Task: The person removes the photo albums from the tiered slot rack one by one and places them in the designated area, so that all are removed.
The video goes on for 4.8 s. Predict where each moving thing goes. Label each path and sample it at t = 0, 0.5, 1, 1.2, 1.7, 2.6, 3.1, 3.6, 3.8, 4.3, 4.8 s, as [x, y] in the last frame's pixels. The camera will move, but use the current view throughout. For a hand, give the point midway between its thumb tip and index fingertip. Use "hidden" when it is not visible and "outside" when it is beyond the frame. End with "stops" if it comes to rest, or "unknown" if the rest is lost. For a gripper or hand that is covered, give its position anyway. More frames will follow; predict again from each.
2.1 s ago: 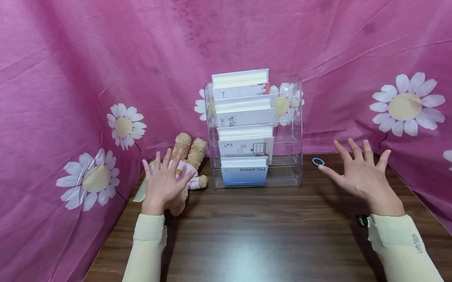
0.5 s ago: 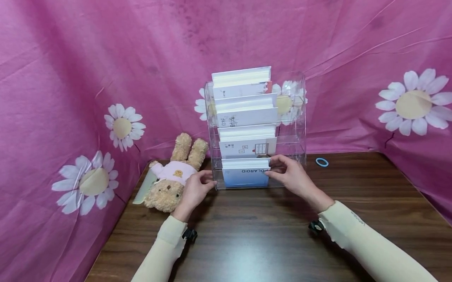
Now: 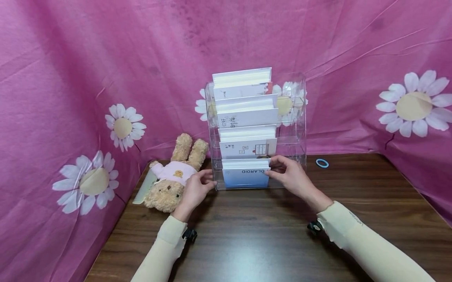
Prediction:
blue Polaroid photo album: [246, 175] [246, 174] [246, 174] [245, 173] [247, 169] [269, 160] [287, 157] [311, 152] [321, 154] [347, 154] [360, 161]
right hand: [271, 170] [271, 168] [270, 167] [270, 166] [273, 161] [299, 148] [322, 146] [347, 143] [360, 144] [389, 147] [401, 151]

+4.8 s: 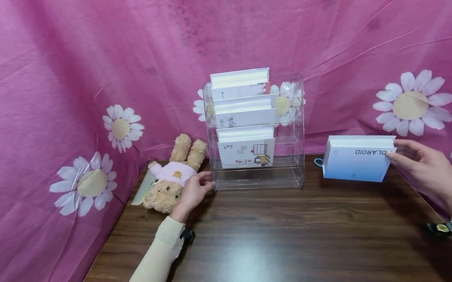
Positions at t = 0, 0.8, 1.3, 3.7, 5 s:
blue Polaroid photo album: [358, 160] [364, 172] [365, 170] hidden hidden
right hand: [398, 150] [404, 159] [406, 159] unknown

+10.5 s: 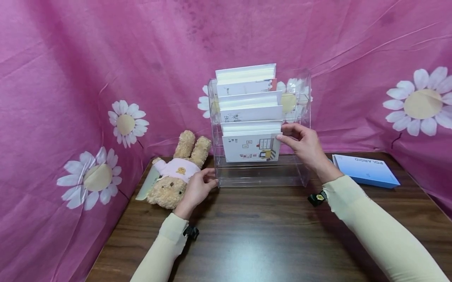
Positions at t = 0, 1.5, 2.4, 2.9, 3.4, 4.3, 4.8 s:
white photo album with yellow cartoon illustration: [251, 143] [252, 145] [251, 164] [251, 181] [250, 196] [249, 214] [248, 216]
right hand: [284, 132] [286, 133] [286, 152] [285, 169] [285, 185] [281, 202] [279, 201]

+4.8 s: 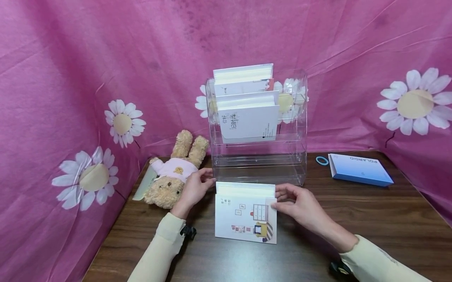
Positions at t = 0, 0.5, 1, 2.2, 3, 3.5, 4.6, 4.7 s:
right hand: [277, 199] [276, 194] [274, 193] [272, 196] [271, 197] [271, 197] [272, 181] [273, 177]

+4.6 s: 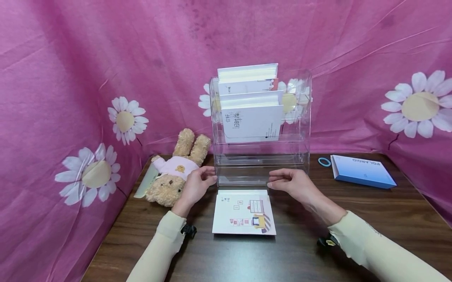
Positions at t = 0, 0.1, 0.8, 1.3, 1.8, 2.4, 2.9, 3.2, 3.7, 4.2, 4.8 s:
right hand: [274, 181] [275, 178] [283, 142] [287, 123] [290, 111] [285, 100] [281, 102] stops

